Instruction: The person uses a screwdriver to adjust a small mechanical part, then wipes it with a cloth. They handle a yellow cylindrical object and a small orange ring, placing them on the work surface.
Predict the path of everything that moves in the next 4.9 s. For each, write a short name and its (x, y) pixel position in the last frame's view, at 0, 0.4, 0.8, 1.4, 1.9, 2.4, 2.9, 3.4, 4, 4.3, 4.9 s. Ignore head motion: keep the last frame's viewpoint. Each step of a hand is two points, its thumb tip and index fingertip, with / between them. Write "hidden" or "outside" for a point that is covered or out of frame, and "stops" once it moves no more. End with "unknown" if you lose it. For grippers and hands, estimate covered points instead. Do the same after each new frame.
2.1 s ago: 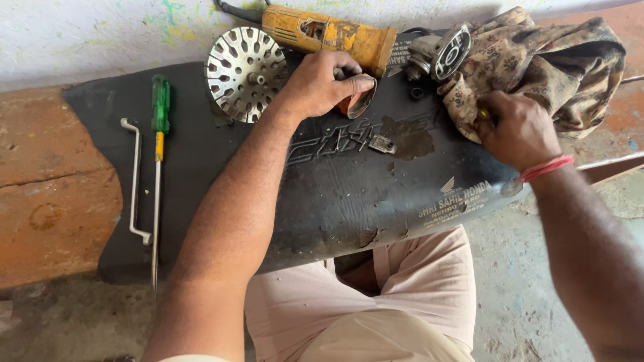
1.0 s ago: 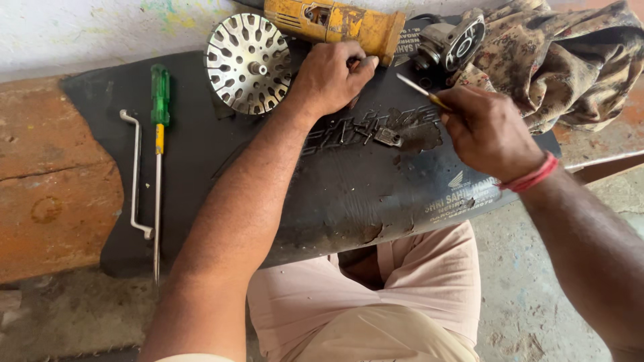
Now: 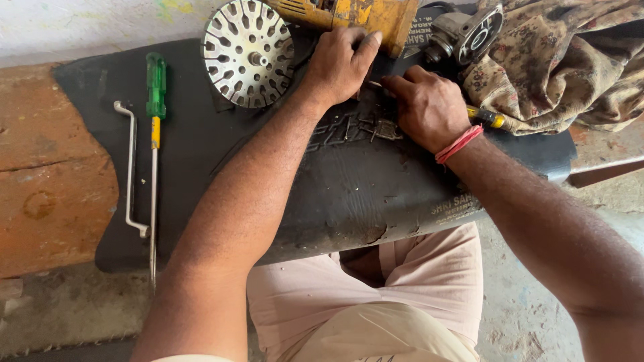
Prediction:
yellow and black screwdriver: (473, 114) (473, 111) (473, 106) (470, 112) (467, 119) (469, 109) (464, 108) (468, 89) (465, 97) (481, 93) (464, 114)
left hand: (379, 34)/(366, 59) (380, 36)/(367, 56) (380, 38)/(365, 59) (383, 39)/(370, 51) (379, 42)/(367, 54) (383, 43)/(371, 52) (381, 53)/(374, 51) (384, 57)/(379, 55) (382, 56)/(376, 52) (383, 52)/(375, 51) (382, 39)/(368, 58)
right hand: (401, 97)/(385, 80) (401, 103)/(381, 86) (399, 100)/(386, 87) (397, 105)/(382, 92) (394, 105)/(385, 90) (396, 102)/(386, 92) (393, 103)/(377, 89) (398, 100)/(380, 90) (396, 105)/(383, 92) (400, 86)/(393, 84) (389, 104)/(381, 94)

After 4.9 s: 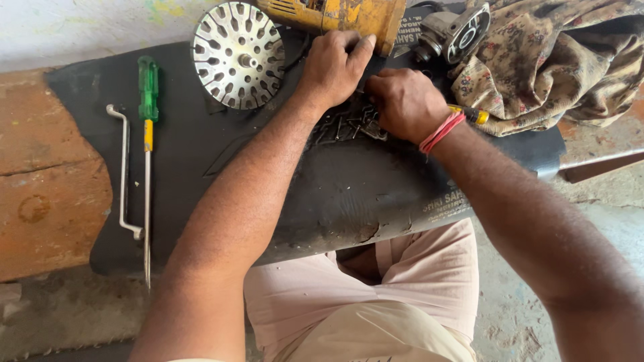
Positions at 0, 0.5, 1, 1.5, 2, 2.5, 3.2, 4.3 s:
yellow and black screwdriver: (456, 111) (456, 107) (464, 96) (454, 109) (460, 106) (465, 70) (476, 84) (462, 109)
left hand: (374, 36)/(360, 56) (372, 37)/(360, 54) (374, 42)/(363, 51) (376, 52)/(369, 54) (379, 55)/(376, 53) (379, 60)/(377, 56) (380, 60)/(377, 56) (378, 47)/(371, 48)
right hand: (382, 102)/(374, 91) (384, 107)/(374, 89) (391, 98)/(382, 81) (386, 106)/(378, 90) (389, 101)/(380, 87) (394, 92)/(384, 87) (398, 85)/(396, 83) (395, 97)/(389, 86)

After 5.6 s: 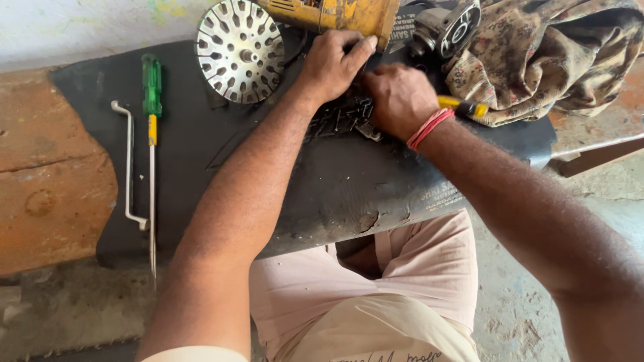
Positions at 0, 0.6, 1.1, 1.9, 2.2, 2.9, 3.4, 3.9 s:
yellow and black screwdriver: (448, 103) (458, 117) (453, 97) (454, 101) (447, 109) (456, 102) (459, 91) (453, 99)
right hand: (382, 94)/(373, 81) (384, 90)/(375, 82) (385, 98)/(377, 82) (385, 96)/(375, 81) (383, 98)/(374, 84) (390, 87)/(387, 81) (390, 85)/(384, 79) (385, 92)/(379, 82)

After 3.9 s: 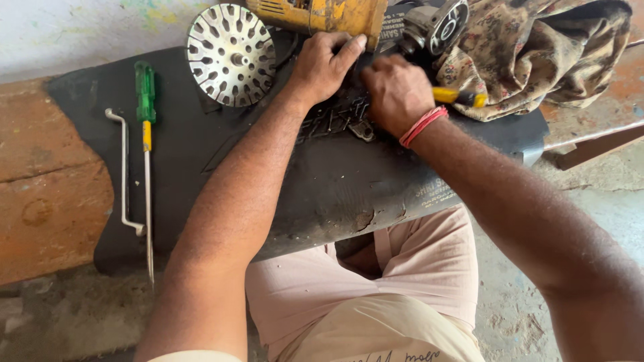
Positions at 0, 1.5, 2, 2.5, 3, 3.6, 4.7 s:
yellow and black screwdriver: (445, 95) (470, 118) (470, 115) (469, 115) (467, 117) (466, 115) (458, 97)
small orange ring-shaped part: (346, 74) (354, 62) (364, 68) (350, 59) (334, 48) (335, 65) (343, 58)
left hand: (362, 41)/(354, 51) (368, 69)/(358, 36) (367, 75)/(371, 58) (354, 96)/(382, 70) (362, 46)/(345, 44) (356, 71)/(336, 61) (365, 69)/(350, 42)
right hand: (378, 91)/(371, 81) (406, 86)/(398, 73) (405, 84)/(400, 76) (409, 80)/(411, 68) (404, 84)/(403, 80) (401, 88)/(400, 82) (386, 81)/(380, 78)

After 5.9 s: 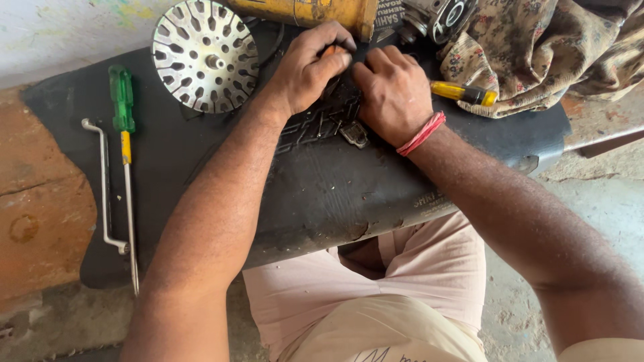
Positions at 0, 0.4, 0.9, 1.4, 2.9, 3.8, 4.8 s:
small orange ring-shaped part: (335, 60) (331, 58) (335, 69) (334, 75) (329, 73) (329, 71) (325, 62)
left hand: (346, 56)/(349, 48) (345, 48)/(346, 45) (349, 42)/(346, 45) (352, 40)/(349, 46) (349, 37)/(346, 48) (348, 39)/(350, 43) (336, 52)/(349, 33)

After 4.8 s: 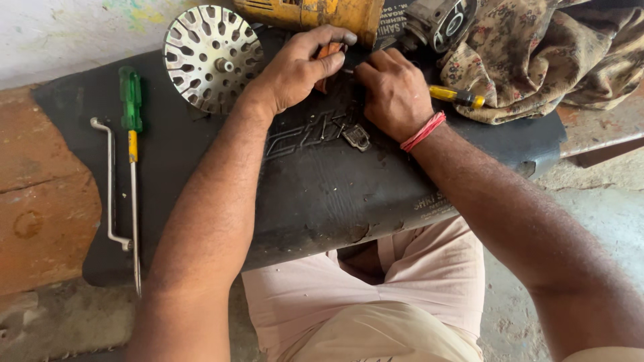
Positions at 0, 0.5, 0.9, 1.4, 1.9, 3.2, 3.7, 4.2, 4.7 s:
yellow and black screwdriver: (442, 94) (440, 97) (437, 92) (436, 99) (436, 87) (432, 93) (432, 90) (435, 92) (455, 85)
small orange ring-shaped part: (329, 68) (327, 73) (325, 74) (327, 74) (325, 72) (327, 69) (326, 67) (325, 70) (338, 81)
left hand: (340, 59)/(352, 41) (339, 53)/(353, 47) (341, 54)/(354, 47) (341, 54)/(353, 48) (341, 53)/(353, 46) (342, 53)/(345, 43) (341, 53)/(343, 44) (341, 60)/(343, 45) (347, 99)/(345, 47)
right hand: (372, 92)/(362, 76) (371, 89)/(361, 79) (366, 93)/(360, 85) (365, 100)/(357, 86) (363, 94)/(353, 84) (360, 89)/(353, 81) (359, 88)/(352, 77) (364, 86)/(359, 78) (381, 77)/(382, 70)

